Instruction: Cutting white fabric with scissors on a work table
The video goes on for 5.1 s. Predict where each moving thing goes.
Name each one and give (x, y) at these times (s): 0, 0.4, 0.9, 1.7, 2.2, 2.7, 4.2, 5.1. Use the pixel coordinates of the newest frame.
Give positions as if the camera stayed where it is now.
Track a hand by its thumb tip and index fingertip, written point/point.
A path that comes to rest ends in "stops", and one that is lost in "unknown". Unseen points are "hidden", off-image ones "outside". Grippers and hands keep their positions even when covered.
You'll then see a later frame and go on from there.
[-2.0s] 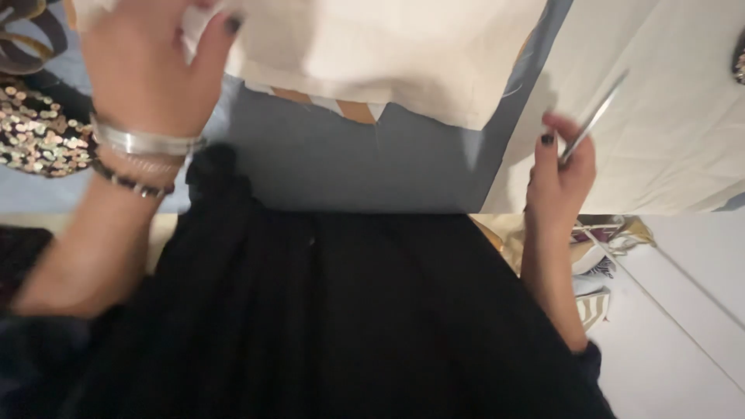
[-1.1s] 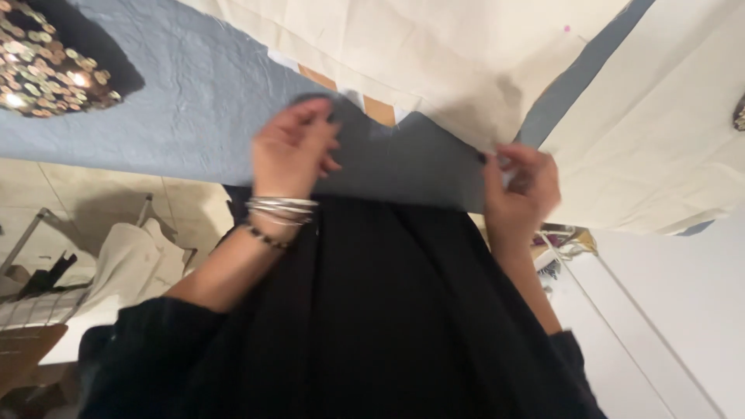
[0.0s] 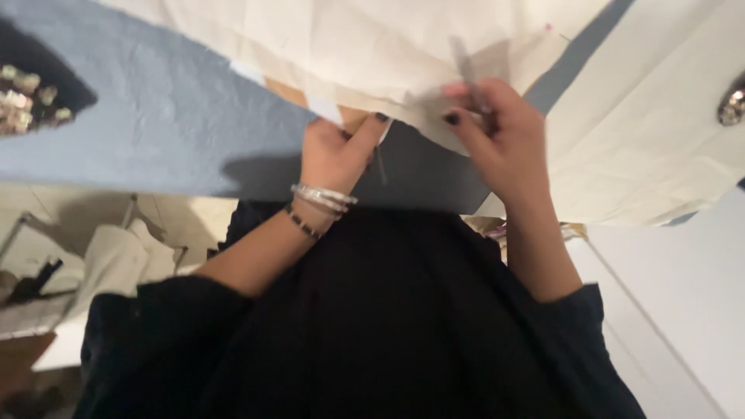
silver scissors: (475, 95) (537, 142) (551, 154) (548, 133) (549, 138) (542, 170) (538, 255) (672, 56)
white fabric panel: (372, 52) (349, 40) (387, 18) (382, 25) (386, 31) (381, 31) (385, 7) (385, 7)
orange and white striped fabric: (326, 105) (350, 115) (382, 114) (374, 118) (370, 119) (359, 115) stops
left hand: (381, 119)/(370, 146) (448, 137)/(436, 154) (505, 164)/(517, 141) (506, 126)/(507, 125) (501, 125)/(498, 126) (501, 136)/(499, 134) (453, 184)/(467, 165) (407, 183)/(408, 188)
right hand: (457, 107)/(454, 99) (494, 147)/(506, 139) (510, 150)/(503, 149) (498, 137)/(501, 134) (499, 144)/(501, 146) (514, 175)/(512, 165) (497, 302)/(493, 265) (636, 67)/(652, 59)

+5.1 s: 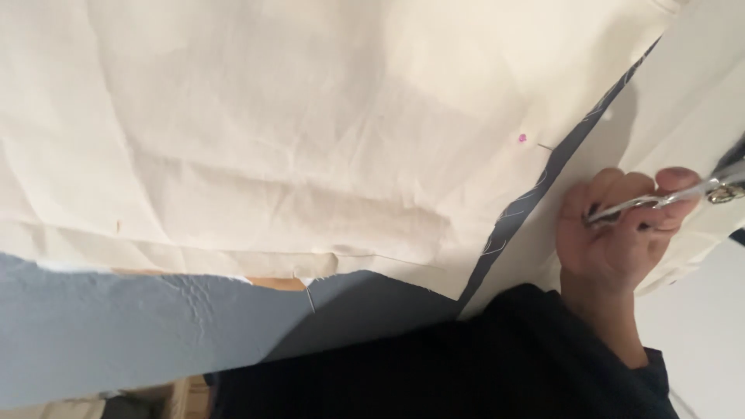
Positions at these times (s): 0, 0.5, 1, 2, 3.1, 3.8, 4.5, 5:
silver scissors: (681, 196) (678, 198) (623, 233) (631, 342) (406, 355) (410, 344) (413, 360) (411, 360)
white fabric panel: (303, 134) (303, 134) (303, 134) (238, 151) (249, 177) (255, 184) (260, 178) (253, 177)
orange and white striped fabric: (268, 283) (268, 283) (268, 283) (268, 283) (237, 288) (247, 292) (245, 287) (244, 282)
left hand: (355, 260)/(358, 261) (295, 263)/(294, 264) (289, 263)/(283, 260) (425, 286)/(410, 298) (409, 296)/(396, 314) (408, 300)/(391, 324) (410, 299)/(403, 312) (404, 296)/(398, 311)
right hand: (634, 204)/(652, 187) (644, 217)/(637, 180) (610, 230)/(639, 224) (690, 362)/(620, 326) outside/(391, 362) (403, 395)/(397, 365) (403, 417)/(399, 378) (407, 413)/(397, 377)

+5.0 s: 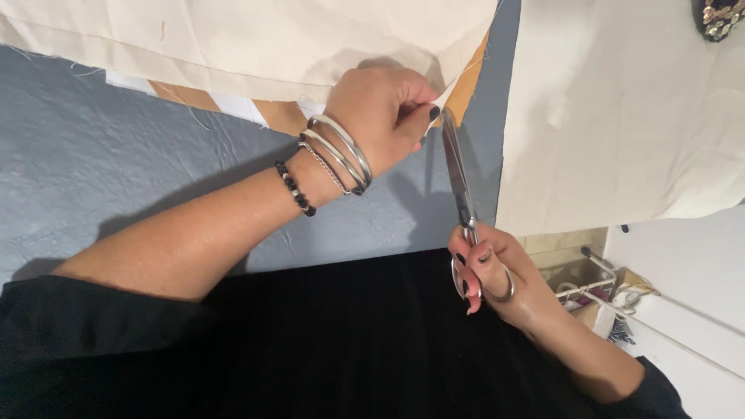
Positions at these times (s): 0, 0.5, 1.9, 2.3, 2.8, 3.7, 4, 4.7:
silver scissors: (463, 200) (519, 102) (459, 198) (455, 195) (466, 201) (503, 77) (507, 70) (474, 199)
white fabric panel: (274, 44) (261, 30) (267, 62) (262, 60) (266, 58) (261, 29) outside (264, 48)
orange and white striped fabric: (270, 113) (275, 116) (272, 116) (272, 116) (272, 116) (276, 121) (279, 119) (297, 126)
left hand: (423, 106)/(423, 128) (429, 98)/(427, 123) (415, 100)/(428, 72) (412, 104)/(428, 73) (413, 103)/(428, 73) (406, 105)/(438, 94) (433, 117)/(456, 98) (429, 113)/(454, 98)
right hand: (477, 247)/(466, 266) (476, 127)/(469, 131) (505, 267)/(468, 264) (497, 255)/(458, 263) (479, 268)/(467, 265) (465, 127)/(470, 141) (469, 125)/(473, 134) (504, 256)/(473, 267)

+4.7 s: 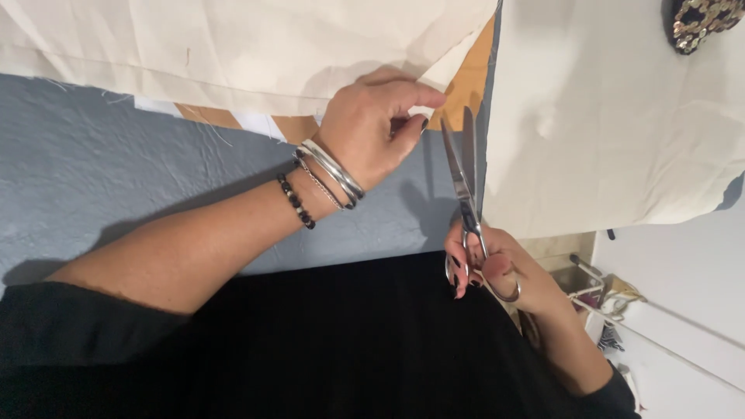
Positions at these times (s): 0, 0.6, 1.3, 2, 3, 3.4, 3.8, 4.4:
silver scissors: (463, 198) (455, 195) (451, 194) (453, 193) (541, 136) (517, 75) (512, 81) (503, 174)
left hand: (419, 115)/(443, 100) (417, 114)/(442, 100) (413, 116)/(441, 101) (415, 118)/(441, 100) (427, 118)/(444, 100) (427, 112)/(444, 106) (415, 96)/(435, 84) (410, 111)/(433, 99)
right hand: (493, 252)/(464, 267) (492, 247)/(460, 264) (470, 257)/(458, 267) (492, 257)/(458, 265) (485, 172)/(486, 145) (472, 108)/(470, 127) (468, 124)/(473, 135) (529, 247)/(470, 229)

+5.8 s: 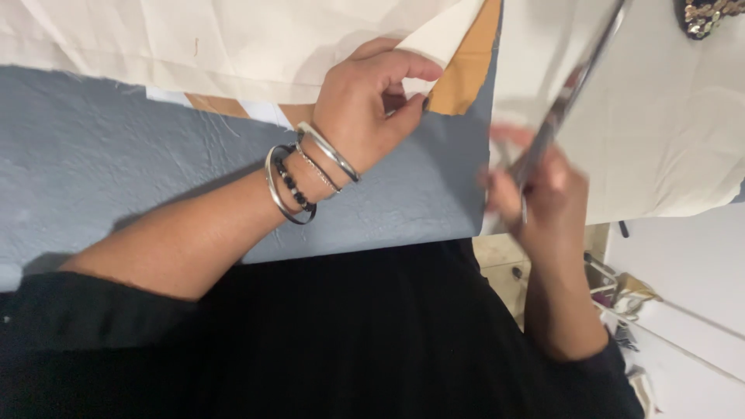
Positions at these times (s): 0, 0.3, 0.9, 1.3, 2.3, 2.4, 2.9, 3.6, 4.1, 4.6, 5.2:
silver scissors: (553, 116) (515, 52) (515, 71) (472, 165) (456, 179) (459, 180) (456, 182) stops
white fabric panel: (250, 44) (254, 16) (256, 32) (254, 48) (260, 52) (259, 50) (264, 52) stops
left hand: (422, 96)/(437, 80) (412, 96)/(437, 73) (414, 91)/(437, 76) (410, 91)/(437, 77) (412, 93)/(440, 75) (412, 92)/(440, 77) (410, 91)/(440, 75) (411, 92)/(439, 75) (410, 91)/(438, 73) (411, 92)/(438, 75) (405, 88)/(432, 68)
right hand: (489, 167)/(493, 141) (472, 92)/(483, 119) (480, 106)/(486, 119) (479, 212)/(463, 232) (475, 218)/(461, 239) (481, 218)/(465, 239) (510, 225)/(458, 245) (499, 226)/(458, 245) (502, 229)/(459, 246) (483, 224)/(459, 239) (500, 228)/(457, 249)

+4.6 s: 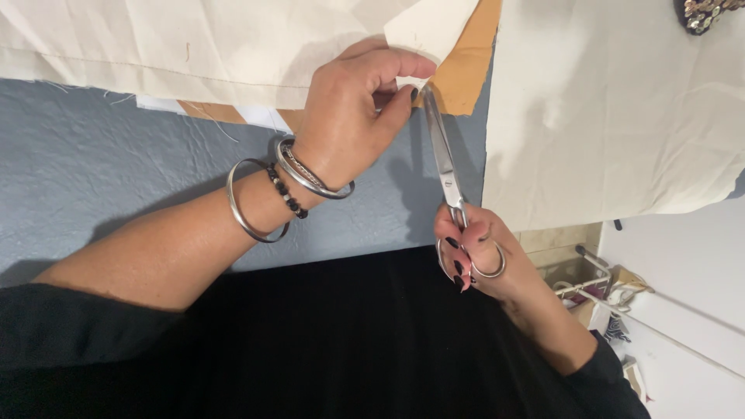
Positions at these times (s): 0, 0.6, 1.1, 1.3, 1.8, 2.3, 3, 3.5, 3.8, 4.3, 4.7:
silver scissors: (448, 183) (446, 185) (447, 180) (449, 180) (442, 181) (441, 181) (441, 180) (441, 178) (497, 160) (441, 132) (445, 136)
white fabric panel: (244, 49) (248, 48) (241, 50) (239, 47) (238, 48) (240, 47) (242, 47) (244, 47) (238, 45) (215, 28) (215, 20)
orange and white striped fabric: (286, 119) (288, 117) (283, 118) (283, 116) (282, 118) (282, 119) (282, 117) (282, 117) (280, 117) (262, 115) (248, 118)
left hand: (403, 91)/(432, 73) (397, 86)/(426, 65) (400, 80)/(426, 59) (395, 78)/(423, 56) (394, 87)/(419, 53) (392, 88)/(419, 53) (392, 87)/(418, 55) (392, 90)/(417, 55) (394, 86)/(420, 68) (399, 85)/(419, 53) (392, 86)/(411, 55)
right hand: (481, 229)/(455, 242) (498, 233)/(453, 252) (480, 221)/(453, 244) (485, 219)/(454, 243) (502, 229)/(445, 244) (499, 231)/(444, 244) (496, 228)/(446, 244) (478, 219)/(448, 238) (453, 222)/(458, 198) (442, 109)/(461, 105) (455, 122)/(470, 118)

